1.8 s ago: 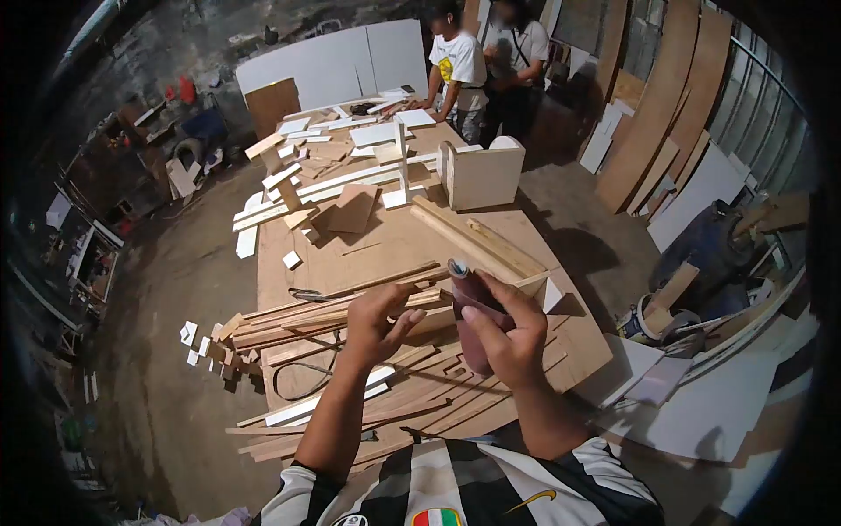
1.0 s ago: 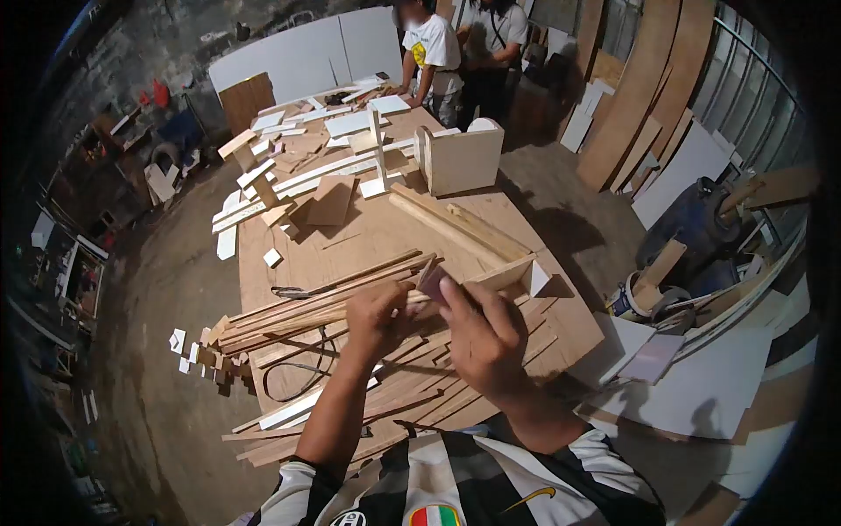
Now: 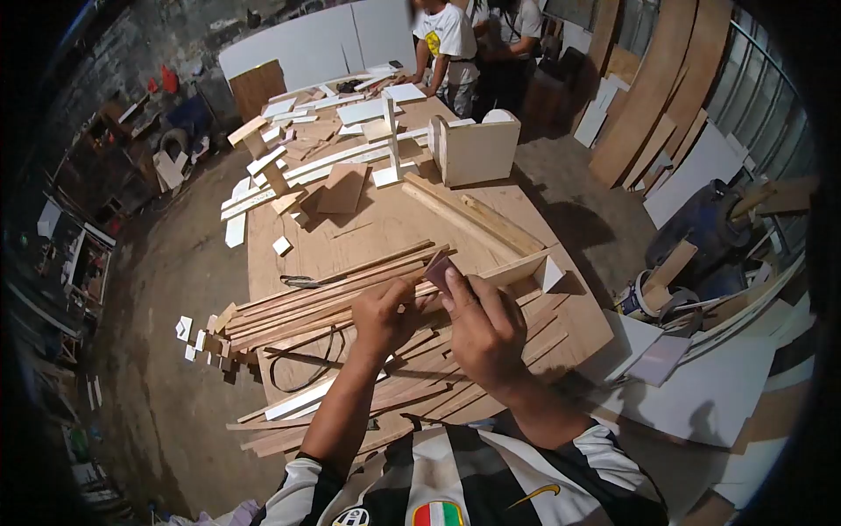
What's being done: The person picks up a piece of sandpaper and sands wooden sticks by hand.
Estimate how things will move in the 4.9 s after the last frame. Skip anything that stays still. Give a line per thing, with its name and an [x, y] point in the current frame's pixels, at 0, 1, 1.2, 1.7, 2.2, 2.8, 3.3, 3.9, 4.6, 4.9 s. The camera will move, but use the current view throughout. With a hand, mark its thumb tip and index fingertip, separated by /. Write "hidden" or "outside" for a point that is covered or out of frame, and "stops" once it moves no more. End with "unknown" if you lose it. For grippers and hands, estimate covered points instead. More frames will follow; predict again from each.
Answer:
maroon sandpaper: [442, 274] [461, 323] [460, 314] [458, 316] [454, 321] [448, 314] [442, 307] [435, 315] [442, 329] [437, 335]
long thin wooden stick: [352, 321] [344, 327] [346, 325] [342, 326] [336, 326] [335, 326] [336, 325] [337, 329] [306, 334] [319, 295]
left hand: [424, 298]/[415, 286] [412, 306]/[407, 292] [418, 313]/[413, 302] [416, 316]/[409, 305] [413, 319]/[398, 313] [408, 317]/[398, 305] [407, 316]/[399, 307] [400, 321]/[394, 310] [365, 344]/[344, 329] [315, 361]/[336, 323]
right hand: [453, 302]/[454, 271] [459, 293]/[456, 295] [458, 283]/[454, 287] [457, 289]/[454, 286] [454, 283]/[455, 279] [449, 287]/[453, 285] [444, 287]/[448, 284] [432, 294]/[437, 284] [437, 310]/[432, 289] [434, 319]/[427, 294]

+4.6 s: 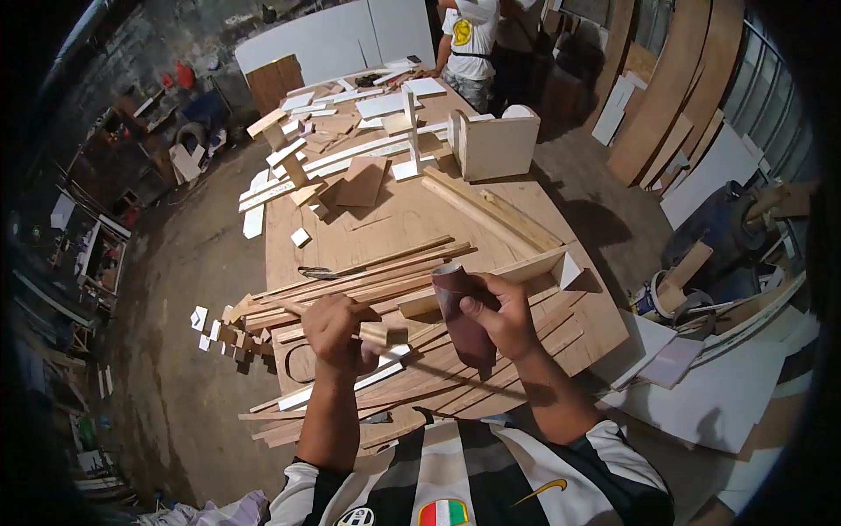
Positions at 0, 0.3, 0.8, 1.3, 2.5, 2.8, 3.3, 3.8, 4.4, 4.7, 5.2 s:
maroon sandpaper: [464, 320] [459, 325] [371, 379] [355, 384] [343, 399] [343, 401] [346, 378] [351, 391] [360, 370] [359, 372] [368, 381]
long thin wooden stick: [328, 321] [344, 281] [356, 297] [342, 317] [340, 317] [342, 318] [336, 325] [342, 324] [346, 328] stops
left hand: [389, 331]/[367, 317] [338, 347]/[359, 310] [322, 365]/[344, 337] [321, 375]/[333, 359] [319, 385]/[330, 365] [315, 386]/[331, 365] [316, 389]/[326, 375] [320, 391]/[330, 373] [324, 398]/[335, 380] [330, 401]/[339, 382] [346, 403]/[346, 386]
right hand: [460, 301]/[455, 280] [457, 309]/[450, 283] [365, 371]/[353, 342] [340, 371]/[332, 354] [328, 387]/[319, 370] [328, 389]/[320, 372] [334, 369]/[330, 354] [339, 374]/[335, 360] [348, 358]/[345, 346] [346, 365]/[342, 353] [352, 368]/[349, 355]

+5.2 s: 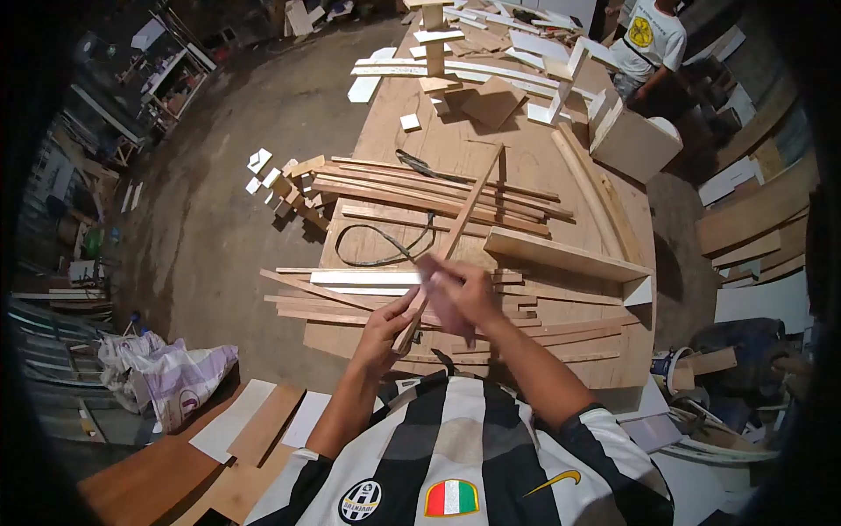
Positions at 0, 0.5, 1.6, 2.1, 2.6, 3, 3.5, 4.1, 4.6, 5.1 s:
maroon sandpaper: [444, 297] [436, 307] [448, 282] [430, 310] [442, 282] [433, 309] [446, 285] [447, 287] [428, 312] [440, 302]
left hand: [411, 310]/[415, 291] [409, 316]/[416, 297] [406, 320]/[415, 306] [401, 314]/[413, 302] [396, 310]/[405, 326] [412, 323]/[409, 332] [417, 328]/[421, 322] [419, 331]/[424, 310] [410, 323]/[412, 327] [404, 322]/[416, 334]
right hand: [437, 276]/[438, 261] [432, 291]/[433, 275] [441, 265]/[444, 255] [426, 294]/[426, 281] [436, 268]/[438, 258] [424, 291]/[424, 280] [439, 267]/[442, 259] [442, 269]/[444, 248] [424, 295]/[420, 270] [434, 285]/[433, 264]

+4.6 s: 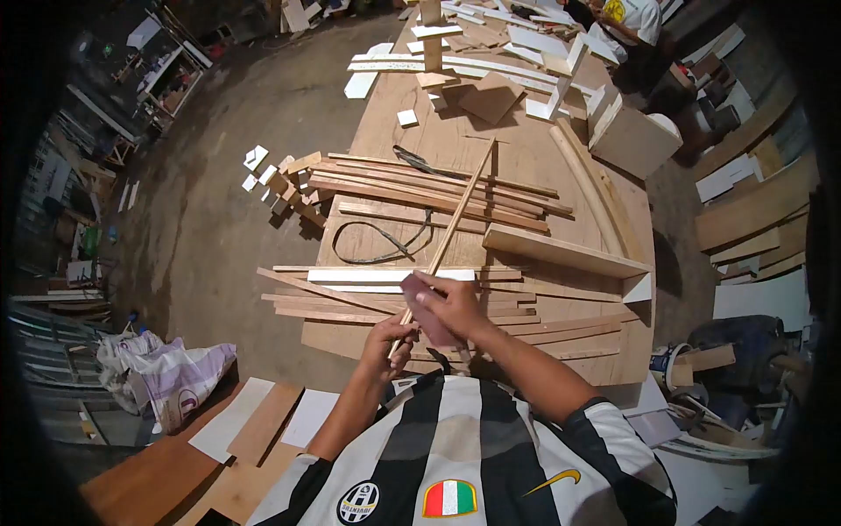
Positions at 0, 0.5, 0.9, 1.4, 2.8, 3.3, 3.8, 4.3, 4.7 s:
long thin wooden stick: [448, 237] [450, 237] [448, 236] [447, 238] [453, 242] [456, 242] [458, 245] [458, 245] [455, 257]
left hand: [409, 322]/[411, 326] [403, 320]/[415, 333] [409, 319]/[412, 332] [386, 306]/[413, 327] [362, 296]/[418, 312] [378, 294]/[428, 305] [368, 295]/[420, 319] [370, 296]/[416, 322] [382, 300]/[423, 316]
right hand: [423, 293]/[419, 268] [433, 283]/[432, 262] [423, 294]/[417, 272] [425, 290]/[421, 268] [418, 313]/[410, 286] [431, 296]/[428, 273] [430, 295]/[427, 271] [421, 309]/[416, 282] [428, 300]/[425, 275]

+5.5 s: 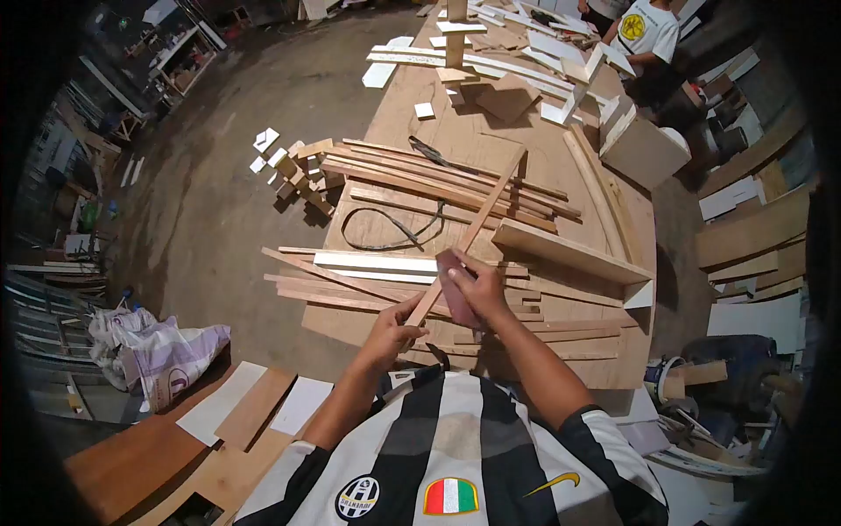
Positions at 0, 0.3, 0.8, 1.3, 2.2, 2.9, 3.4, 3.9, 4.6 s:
maroon sandpaper: [456, 289] [455, 287] [447, 296] [440, 295] [414, 316] [430, 294] [427, 304] [417, 323] [449, 290]
left hand: [424, 333]/[428, 295] [422, 328]/[426, 293] [424, 322]/[416, 298] [420, 322]/[411, 297] [408, 329]/[411, 305] [405, 336]/[408, 319] [406, 337]/[413, 315] [405, 336]/[414, 315] [419, 331]/[427, 307]
right hand: [449, 277]/[450, 255] [450, 270]/[451, 247] [442, 280]/[441, 258] [435, 279]/[433, 257] [409, 304]/[400, 282] [423, 284]/[415, 264] [423, 293]/[412, 272] [421, 302]/[410, 279] [444, 275]/[443, 252]

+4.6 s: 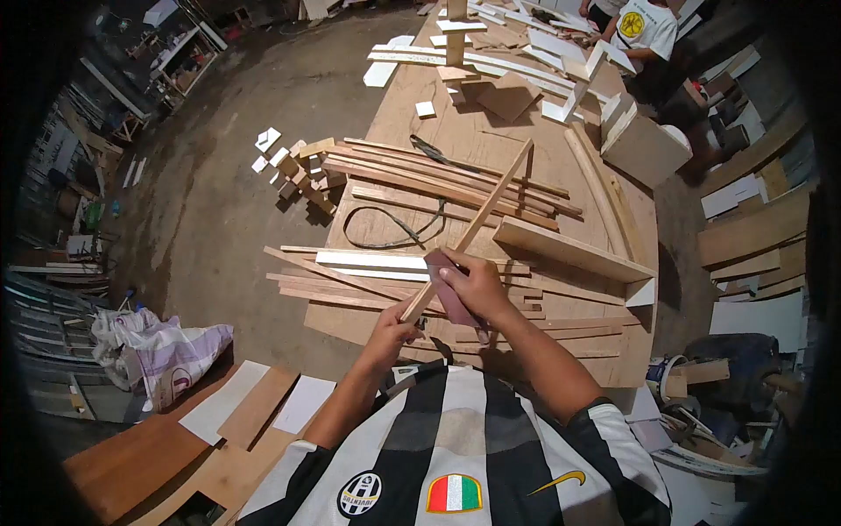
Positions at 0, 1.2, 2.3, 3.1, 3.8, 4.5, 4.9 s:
maroon sandpaper: [449, 288] [462, 304] [471, 317] [480, 286] [466, 297] [461, 301] [475, 277]
long thin wooden stick: [472, 230] [488, 229] [497, 233] [495, 228] [491, 225] stops
left hand: [420, 329]/[428, 305] [429, 298]/[443, 308] [436, 302]/[453, 313] [440, 299]/[451, 313] [434, 300]/[442, 315] [430, 301]/[443, 311] [430, 304]/[444, 305]
right hand: [445, 273]/[444, 250] [454, 292]/[454, 269] [465, 298]/[466, 273] [478, 265]/[480, 245] [464, 280]/[463, 257] [463, 278]/[460, 257] [468, 264]/[469, 245]

